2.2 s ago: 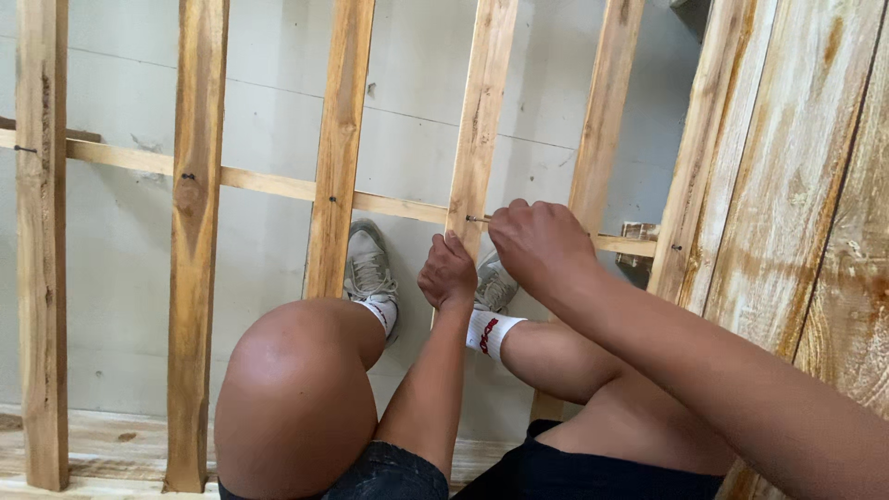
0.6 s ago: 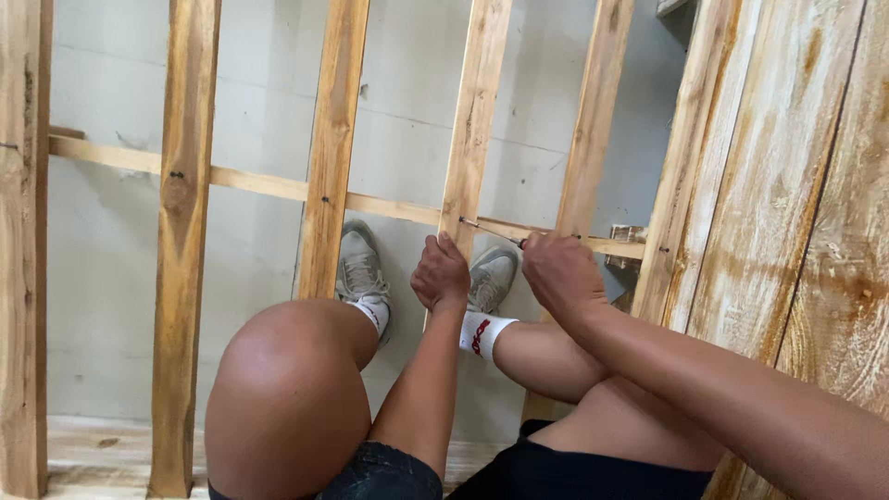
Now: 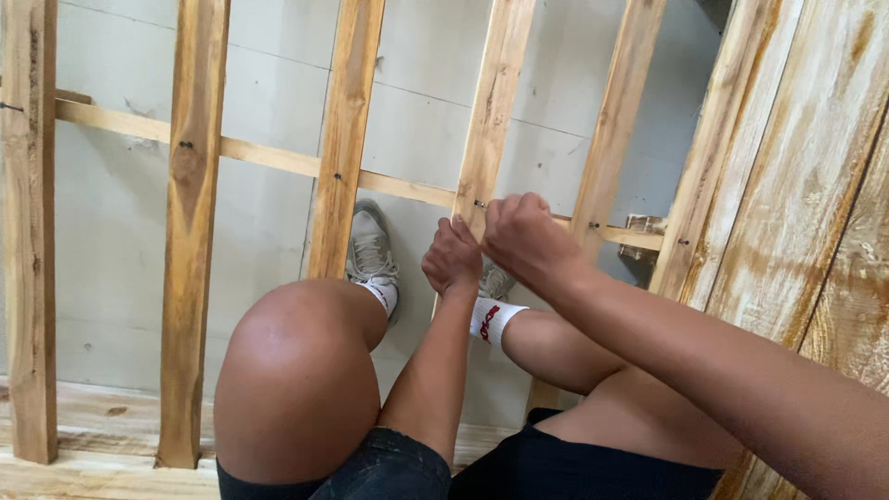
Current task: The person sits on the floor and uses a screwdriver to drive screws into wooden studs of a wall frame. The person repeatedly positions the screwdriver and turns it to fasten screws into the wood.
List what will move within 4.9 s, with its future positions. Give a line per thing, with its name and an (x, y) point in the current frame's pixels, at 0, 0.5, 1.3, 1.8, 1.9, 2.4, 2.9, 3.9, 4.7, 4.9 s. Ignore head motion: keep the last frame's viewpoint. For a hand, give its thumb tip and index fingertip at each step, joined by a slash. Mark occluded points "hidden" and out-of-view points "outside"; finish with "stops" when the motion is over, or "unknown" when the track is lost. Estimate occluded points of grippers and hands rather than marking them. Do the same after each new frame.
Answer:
red and black screwdriver: (485, 207) (498, 201) (490, 210) (516, 200) (521, 202) (513, 204) (511, 207) (507, 212) (495, 215) (497, 214)
right hand: (519, 226)/(520, 236) (532, 200)/(534, 214) (517, 235)/(517, 238) (540, 201)/(544, 203) (539, 194)/(548, 210) (536, 200)/(547, 216) (512, 225)/(506, 238) (540, 217)/(532, 221) (542, 232)/(529, 250) (528, 222)/(528, 237)

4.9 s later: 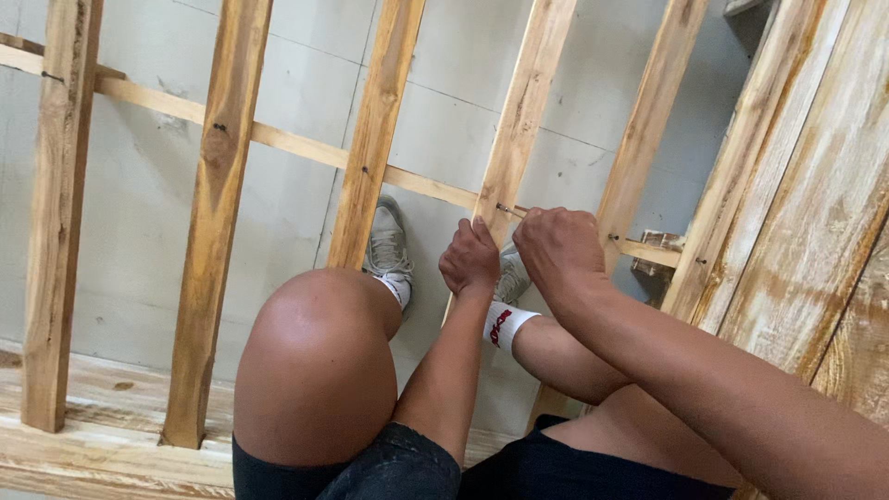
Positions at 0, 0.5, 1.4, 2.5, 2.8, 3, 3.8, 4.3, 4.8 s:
red and black screwdriver: (522, 215) (519, 217) (520, 222) (535, 209) (515, 218) (537, 213) (509, 212) (543, 207) (534, 215)
right hand: (552, 225)/(551, 240) (551, 237)/(556, 253) (553, 241)/(554, 251) (562, 212)/(571, 224) (543, 234)/(544, 242) (559, 206)/(578, 226) (538, 220)/(548, 237) (565, 205)/(576, 226) (568, 222)/(573, 232)

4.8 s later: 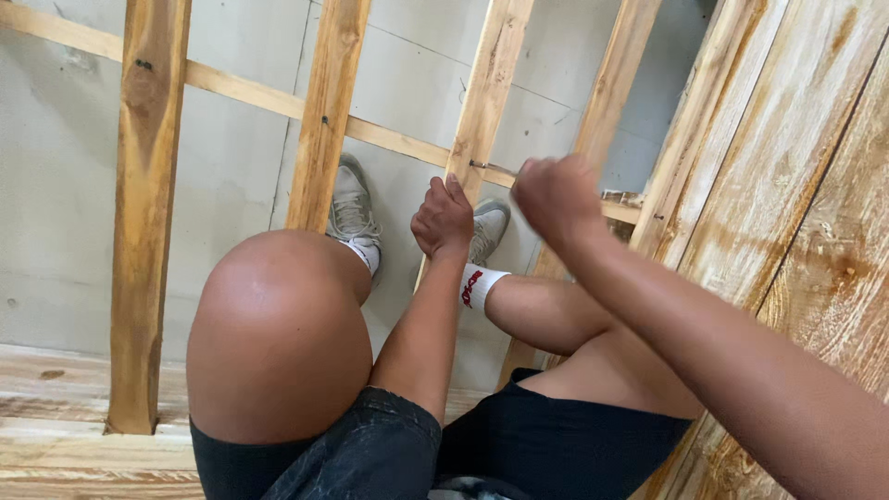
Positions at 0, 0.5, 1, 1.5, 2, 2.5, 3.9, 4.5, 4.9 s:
red and black screwdriver: (513, 174) (539, 194) (552, 198) (617, 337) (667, 359) (664, 350) (663, 363) (713, 337) (667, 274)
left hand: (451, 178)/(446, 195) (447, 184)/(443, 201) (478, 165)/(477, 167) (689, 272)/(692, 269) (839, 269)/(820, 250) (823, 241)/(810, 232) (704, 295)/(697, 308) (719, 275)/(674, 282) (629, 240)/(645, 229)
right hand: (547, 181)/(551, 192) (537, 193)/(578, 217) (550, 197)/(538, 197) (617, 327)/(616, 311) (620, 371)/(636, 330) (657, 359)/(651, 313) (664, 397)/(655, 379) (718, 379)/(721, 348) (682, 296)/(673, 274)

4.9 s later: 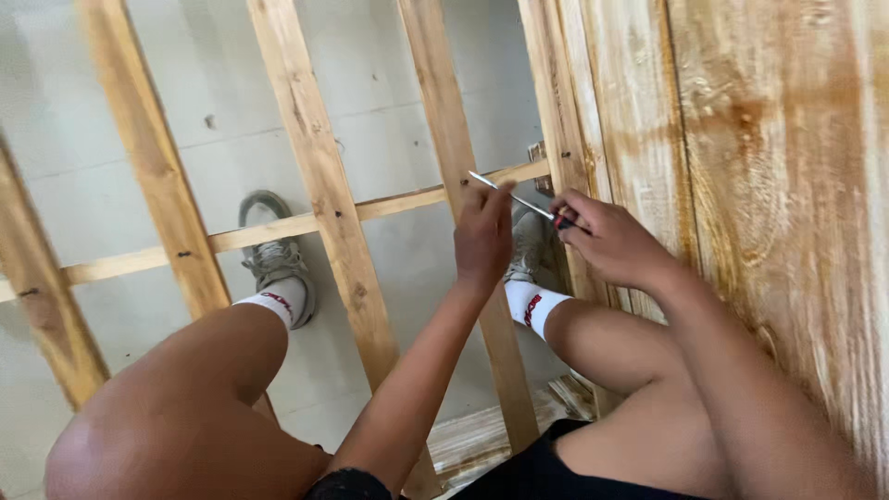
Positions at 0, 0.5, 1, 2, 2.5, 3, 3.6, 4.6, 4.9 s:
red and black screwdriver: (550, 217) (540, 212) (538, 210) (510, 166) (498, 157) (502, 165) (503, 176) (498, 174) (494, 173)
left hand: (504, 200)/(512, 182) (503, 202)/(508, 189) (500, 201)/(505, 190) (487, 220)/(464, 231) (494, 220)/(462, 232) (493, 221)/(463, 230) (494, 223)/(461, 234) (482, 233)/(443, 154) (483, 227)/(437, 153)
right hand: (560, 236)/(550, 215) (548, 215)/(539, 204) (545, 215)/(539, 205) (534, 173)/(529, 159) (513, 161)/(522, 154) (515, 170)/(524, 165) (533, 169)/(534, 179) (513, 179)/(526, 176) (517, 169)/(526, 181)

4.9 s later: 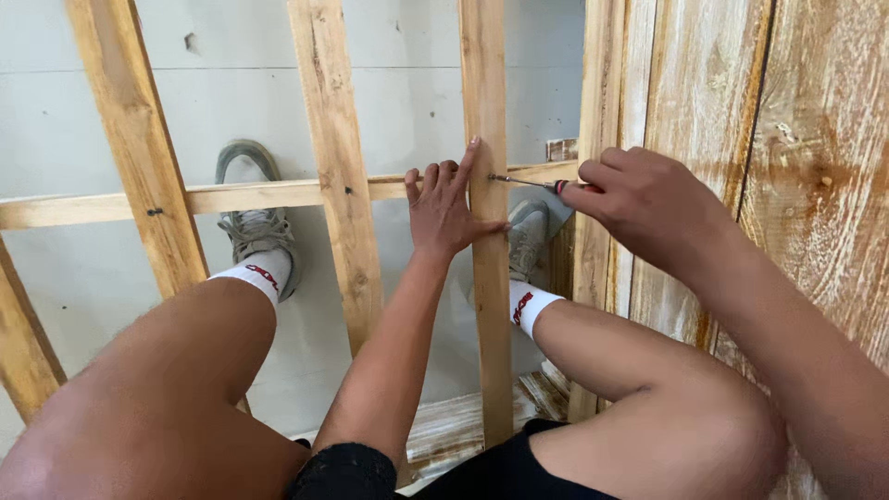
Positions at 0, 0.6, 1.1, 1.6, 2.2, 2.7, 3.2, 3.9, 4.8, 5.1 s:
red and black screwdriver: (553, 186) (557, 180) (557, 188) (563, 177) (568, 176) (568, 197) (567, 183) (561, 187) (558, 176) (521, 197)
left hand: (506, 229)/(474, 141) (515, 223)/(463, 142) (514, 228)/(462, 142) (518, 227)/(464, 143) (521, 231)/(466, 146) (514, 228)/(464, 142) (516, 227)/(464, 143) (515, 228)/(462, 142) (551, 254)/(542, 250) (538, 243)/(531, 236)
right hand: (581, 187)/(586, 201) (571, 188)/(587, 183) (584, 185)/(584, 201) (582, 188)/(592, 182) (578, 174)/(588, 177) (593, 204)/(602, 215) (585, 188)/(595, 191) (589, 194)/(582, 197) (573, 180)/(583, 176) (560, 200)/(565, 207)

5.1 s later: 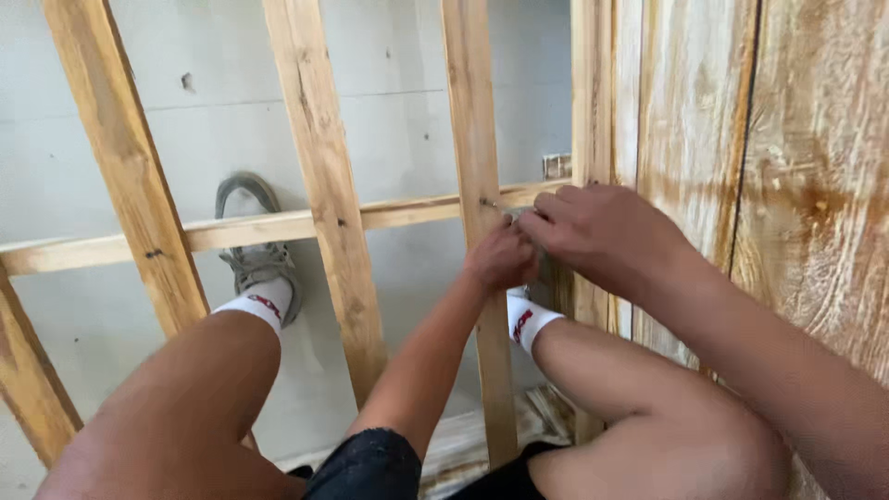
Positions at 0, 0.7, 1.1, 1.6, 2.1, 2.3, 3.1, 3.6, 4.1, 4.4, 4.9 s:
red and black screwdriver: (514, 218) (526, 204) (532, 213) (554, 198) (550, 196) (552, 197) (522, 205) (544, 198) (539, 203) (530, 204) (524, 219)
small dark screw: (483, 201) (488, 207) (492, 202) (489, 198) (488, 200) (487, 199) (487, 201) (495, 204) (498, 210) (495, 214) (502, 232)
left hand: (536, 260)/(529, 253) (503, 258)/(473, 226) (475, 112)/(454, 122) (467, 107)/(455, 121) (472, 109)/(454, 121) (469, 108)/(453, 119) (468, 108)/(455, 123) (480, 219)/(448, 177) (499, 241)/(456, 195) (494, 251)/(468, 217) (496, 242)/(485, 216)
right hand: (548, 226)/(553, 234) (558, 202)/(556, 212) (583, 231)/(565, 229) (557, 201)/(579, 198) (558, 209)/(582, 202) (555, 208)/(580, 203) (570, 204)/(558, 225) (552, 209)/(564, 201) (550, 204)/(552, 198) (541, 203)/(545, 198) (545, 203)/(542, 188)

